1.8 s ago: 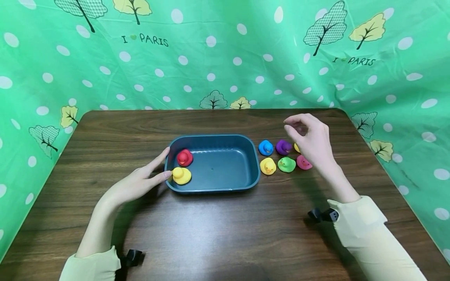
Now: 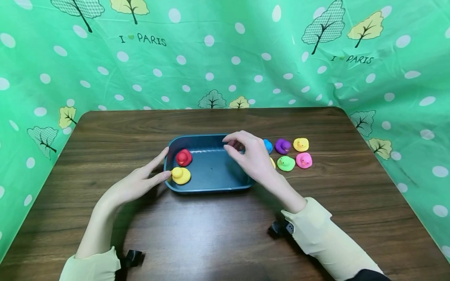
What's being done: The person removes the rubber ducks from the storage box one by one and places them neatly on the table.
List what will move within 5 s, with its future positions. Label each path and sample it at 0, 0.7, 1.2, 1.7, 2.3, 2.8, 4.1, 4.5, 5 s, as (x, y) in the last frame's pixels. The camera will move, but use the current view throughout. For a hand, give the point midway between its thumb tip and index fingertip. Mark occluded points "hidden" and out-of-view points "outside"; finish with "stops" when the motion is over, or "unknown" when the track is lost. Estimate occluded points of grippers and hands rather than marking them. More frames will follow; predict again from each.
yellow rubber duck: (181, 176) (181, 176) (181, 176) (181, 176) (180, 175) (179, 175) (197, 167) (210, 162) (225, 157)
right hand: (231, 144) (210, 149) (194, 157) (184, 166) (181, 172) (180, 173) (200, 162) (213, 159) (231, 153)

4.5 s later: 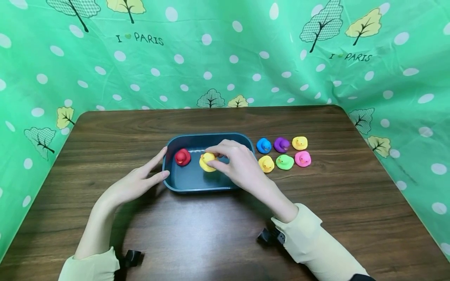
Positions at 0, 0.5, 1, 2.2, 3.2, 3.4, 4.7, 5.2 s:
yellow rubber duck: (208, 162) (224, 156) (241, 153) (274, 158) (273, 177) (272, 180) stops
right hand: (212, 158) (230, 152) (250, 149) (283, 155) (281, 175) (279, 178) (275, 183) (276, 183)

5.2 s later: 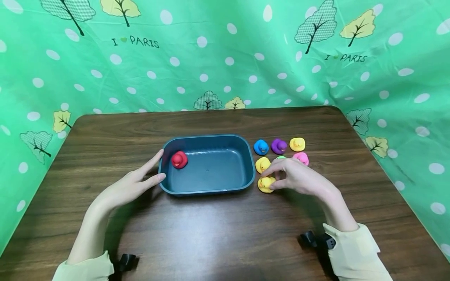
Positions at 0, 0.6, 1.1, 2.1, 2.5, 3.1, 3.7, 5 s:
right hand: (273, 184) (274, 171) (272, 160) (255, 153) (235, 144) (211, 139) (190, 143) (180, 156)

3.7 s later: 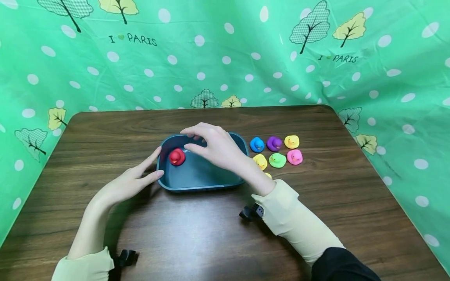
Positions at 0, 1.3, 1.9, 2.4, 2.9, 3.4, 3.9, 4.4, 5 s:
red rubber duck: (177, 157) (176, 157) (177, 159) (178, 160) (179, 160) (184, 159) (195, 156) (210, 153) (238, 151)
right hand: (189, 140) (178, 153) (178, 157) (178, 159) (179, 158) (186, 156) (198, 156) (215, 153) (243, 152)

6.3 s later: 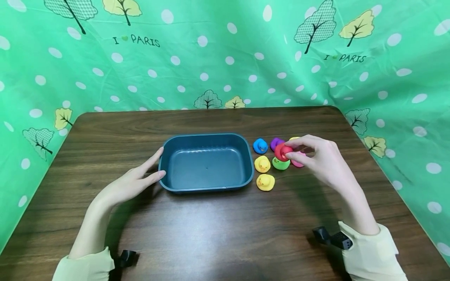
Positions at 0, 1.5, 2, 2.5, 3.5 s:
red rubber duck: (283, 152) (287, 176) (286, 179) stops
right hand: (293, 152) (296, 177) (295, 181) (295, 182) unknown

